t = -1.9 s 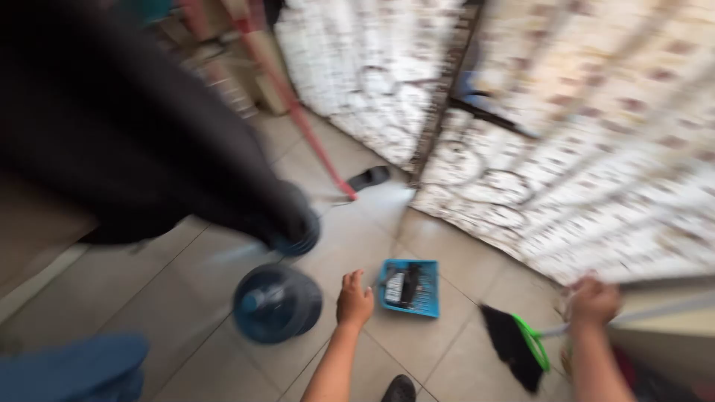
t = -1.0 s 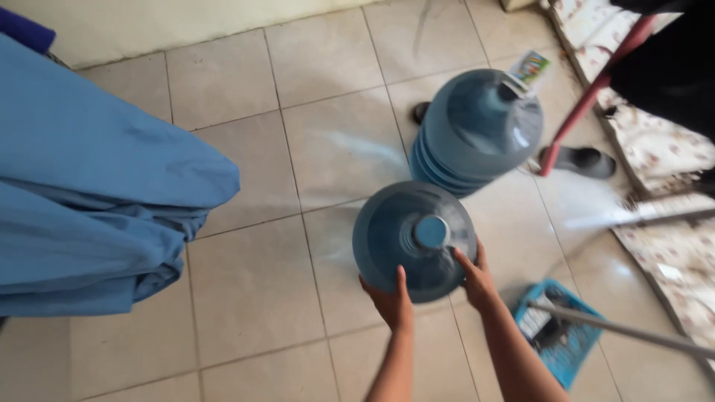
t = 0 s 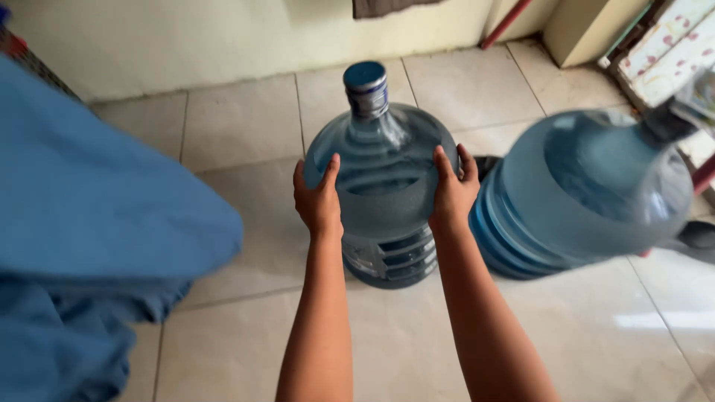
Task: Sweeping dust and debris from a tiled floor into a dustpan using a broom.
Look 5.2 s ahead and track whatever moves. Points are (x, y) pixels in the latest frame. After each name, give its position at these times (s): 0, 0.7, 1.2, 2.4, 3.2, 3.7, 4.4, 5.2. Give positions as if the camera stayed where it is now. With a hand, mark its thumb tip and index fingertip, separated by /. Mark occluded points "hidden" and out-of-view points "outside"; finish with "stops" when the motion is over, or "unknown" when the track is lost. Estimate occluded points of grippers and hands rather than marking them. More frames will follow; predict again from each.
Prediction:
blue water jug: (382, 188) (366, 144) (342, 113) (326, 47) (306, 27) stops
blue water jug: (581, 192) (581, 192) (581, 192) (581, 192) (512, 181) (431, 224) (295, 244) (230, 147)
small plastic packet: (699, 95) (699, 95) (699, 95) (699, 95) (622, 107) (514, 280) (327, 345) (138, 101)
left hand: (336, 157)/(302, 161) (320, 128)/(291, 124) (343, 132)/(293, 150) (318, 49)/(272, 59) (608, 141)/(630, 101) (494, 285)/(508, 233) (350, 310)/(326, 286) (168, 98)/(174, 85)
right hand: (439, 153)/(458, 146) (416, 176)/(449, 168) (391, 155)/(424, 160) (412, 190)/(418, 169) (551, 206)/(617, 227) (494, 174)/(505, 147) (311, 193)/(322, 148) (262, 221)/(286, 132)

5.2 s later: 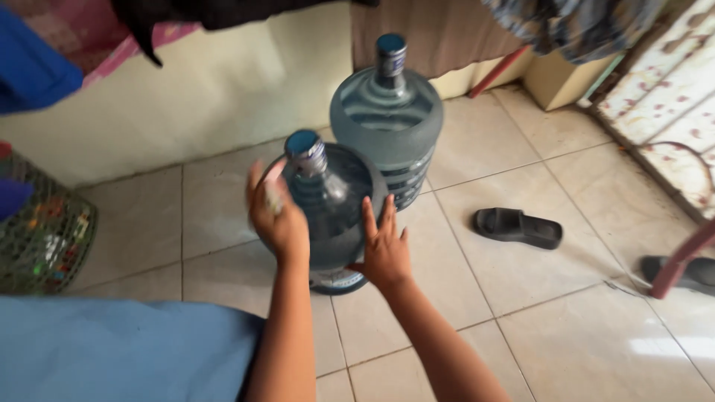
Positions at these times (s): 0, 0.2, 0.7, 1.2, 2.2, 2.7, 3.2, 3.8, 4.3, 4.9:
blue water jug: (326, 214) (310, 177) (301, 193) (289, 184) (280, 157) (343, 199) outside stops
small plastic packet: (274, 192) (282, 203) (241, 197) (239, 214) (240, 190) (250, 204) (432, 337) outside hidden hidden
left hand: (284, 179)/(288, 167) (285, 195)/(275, 179) (247, 190)/(245, 181) (238, 205)/(238, 193) (258, 171)/(232, 186) (246, 199)/(235, 195) (439, 336)/(437, 345) outside unknown
right hand: (344, 274)/(370, 198) (336, 242)/(373, 168) (282, 221)/(327, 157) (281, 226)/(314, 164) (292, 188)/(353, 181) (382, 282)/(415, 259) outside/(533, 391) outside unknown

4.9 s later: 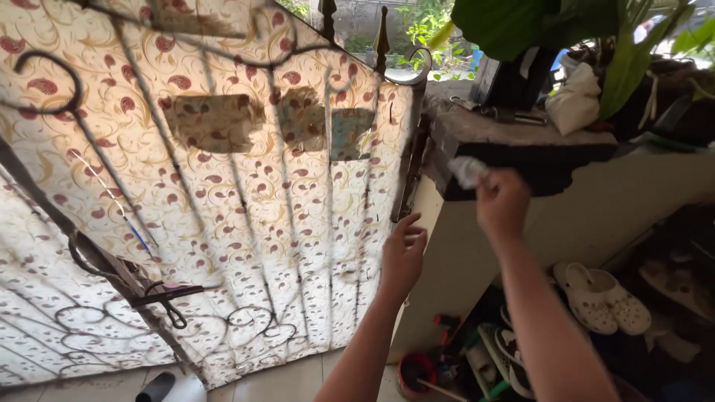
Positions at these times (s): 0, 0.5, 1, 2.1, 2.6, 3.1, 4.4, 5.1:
small plastic packet: (468, 171) (489, 115) hidden hidden hidden hidden hidden hidden
green broom with gray handle: hidden hidden outside (157, 350) (208, 378) outside outside outside
black slide sandal: (155, 389) (155, 389) (155, 389) (155, 389) outside hidden outside outside
left hand: (422, 233)/(418, 215) (432, 204)/(431, 196) (343, 298)/(340, 291) outside outside outside outside outside
right hand: (477, 177)/(489, 192) (496, 127)/(486, 115) (418, 264)/(419, 261) (287, 327)/(279, 324) (286, 360)/(286, 357) outside outside outside

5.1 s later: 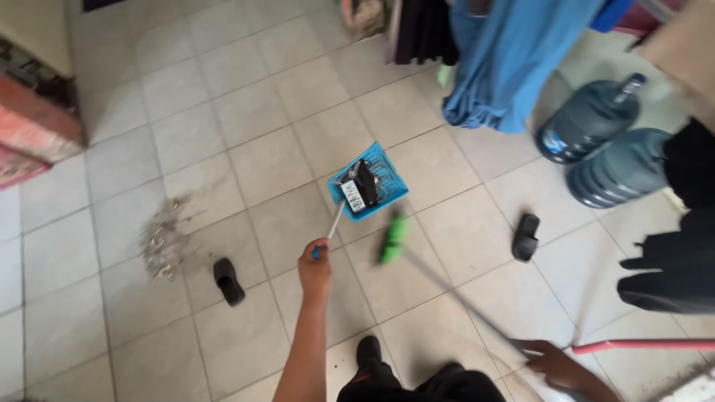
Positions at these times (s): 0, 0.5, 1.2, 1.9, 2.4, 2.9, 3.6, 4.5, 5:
green broom with gray handle: (393, 239) (575, 264) (360, 247) (506, 187) (300, 223) (370, 149) (332, 141) (346, 208) (668, 257)
blue long-handled dustpan: (368, 181) (343, 220) (371, 193) (332, 156) (283, 169) (273, 161) (301, 132) (456, 303) (642, 391)
black slide sandal: (525, 237) (525, 237) (525, 237) (525, 237) (306, 220) (264, 209) stops
left hand: (323, 245)/(326, 240) (294, 295)/(297, 290) (332, 276)/(334, 272) (295, 246)/(297, 242) (274, 253)/(274, 249) (286, 234)/(285, 231) (330, 211)/(328, 210) (580, 285)/(572, 287) outside
right hand: (529, 367)/(522, 343) (594, 332)/(604, 338) (478, 308)/(464, 293) (560, 258)/(558, 254) (386, 241)/(387, 243) (495, 147)/(483, 147) (408, 137)/(411, 136) (387, 130)/(389, 125) (576, 187)/(572, 188)

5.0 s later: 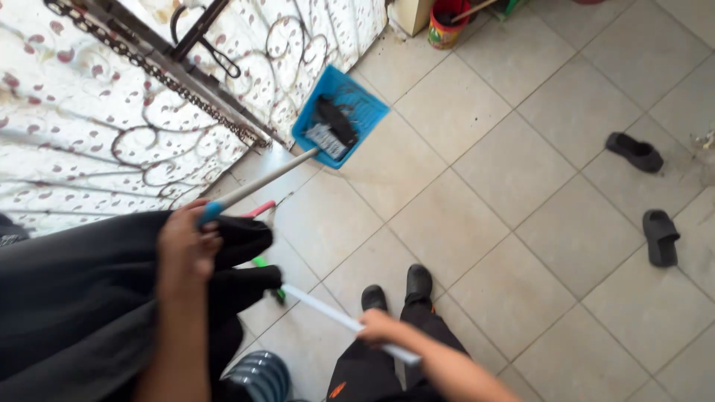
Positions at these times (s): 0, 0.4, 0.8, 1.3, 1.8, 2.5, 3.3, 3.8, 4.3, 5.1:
green broom with gray handle: (269, 279) (444, 204) (454, 150) (206, 201) (83, 336) (148, 366) (138, 305) (179, 266) (151, 286) (172, 279)
blue long-handled dustpan: (338, 116) (291, 120) (279, 148) (247, 252) (252, 289) (243, 290) (252, 293) (261, 303) (254, 313) (241, 310)
left hand: (198, 210)/(203, 204) (198, 215)/(201, 211) (132, 288)/(141, 285) (139, 395)/(147, 385) outside outside (276, 352)/(278, 349) (285, 323)/(293, 315) (289, 326)/(295, 316) (282, 314)/(283, 309)
right hand: (359, 336)/(359, 335) (534, 298)/(530, 294) (559, 241)/(557, 232) (346, 205)/(334, 191) (197, 250)/(199, 254) (176, 290)/(181, 291) (221, 231)/(221, 235) (269, 212)/(276, 208) (221, 188)/(234, 186) (238, 190)/(239, 190)

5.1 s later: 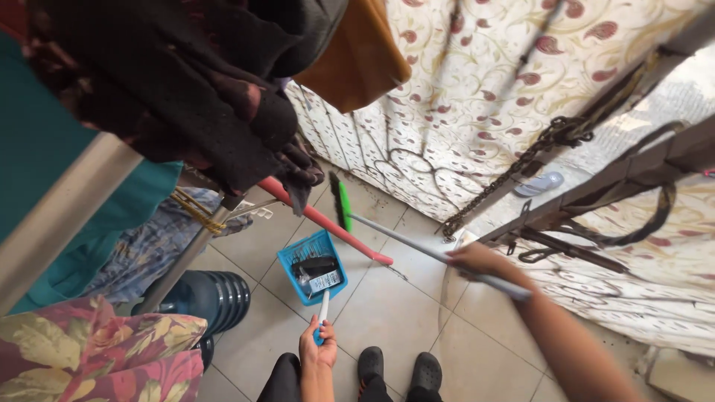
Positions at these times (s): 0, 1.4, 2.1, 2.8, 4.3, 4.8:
green broom with gray handle: (343, 204) (416, 266) (336, 271) (434, 300) (498, 326) (470, 260)
blue long-handled dustpan: (313, 267) (339, 273) (306, 235) (385, 310) (417, 312) (417, 312)
metal gate panel with floral cover: (626, 251) (626, 251) (626, 251) (626, 251) outside (692, 230)
left hand: (316, 317)/(317, 310) (318, 282)/(317, 283) (281, 262)/(285, 266) (358, 317)/(359, 319) (661, 140)/(691, 87) (620, 154)/(652, 105)
right hand: (447, 262)/(442, 258) (455, 378)/(452, 390) (370, 364)/(366, 362) outside outside (457, 381)/(452, 375)

